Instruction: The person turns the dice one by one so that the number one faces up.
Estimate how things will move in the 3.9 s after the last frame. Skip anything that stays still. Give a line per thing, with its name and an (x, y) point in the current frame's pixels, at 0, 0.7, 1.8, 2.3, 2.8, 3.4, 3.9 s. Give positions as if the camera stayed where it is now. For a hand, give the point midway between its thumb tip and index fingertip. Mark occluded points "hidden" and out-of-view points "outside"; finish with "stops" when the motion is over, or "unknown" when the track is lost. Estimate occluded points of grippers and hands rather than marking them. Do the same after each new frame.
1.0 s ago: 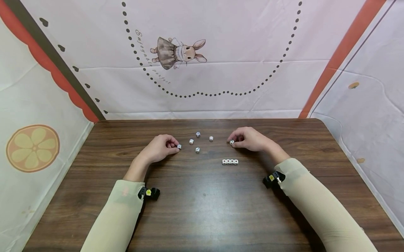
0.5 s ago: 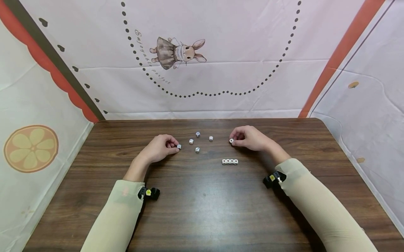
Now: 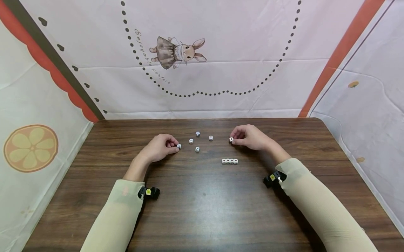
small white die: (231, 139) (231, 140) (231, 141) (233, 141) (235, 144) (239, 150) (241, 156)
right hand: (230, 141) (230, 142) (230, 142) (233, 142) (235, 145) (239, 151) (241, 157)

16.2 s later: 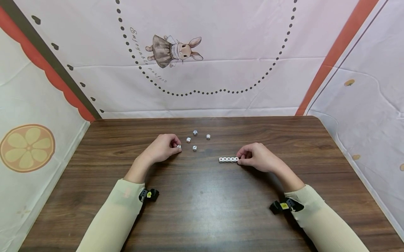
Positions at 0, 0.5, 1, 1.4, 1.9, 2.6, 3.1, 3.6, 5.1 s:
small white die: (179, 147) (180, 146) (179, 146) (178, 146) (178, 146) (178, 147) (179, 147) (182, 147) (212, 157)
left hand: (177, 148) (177, 147) (176, 147) (175, 148) (174, 148) (174, 148) (175, 148) (178, 149) (209, 159)

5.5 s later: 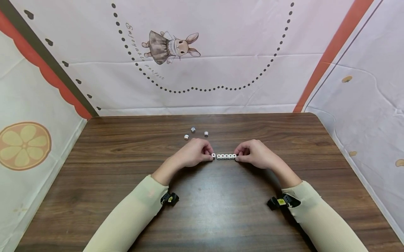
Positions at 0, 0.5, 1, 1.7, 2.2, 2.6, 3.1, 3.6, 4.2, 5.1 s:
small white die: (192, 145) (192, 145) (192, 145) (192, 145) (192, 145) (192, 145) (192, 145) (193, 146) (187, 143) (179, 144)
left hand: (210, 157) (211, 159) (211, 159) (211, 159) (210, 156) (198, 149) (189, 146) (193, 146) (185, 143) (176, 145)

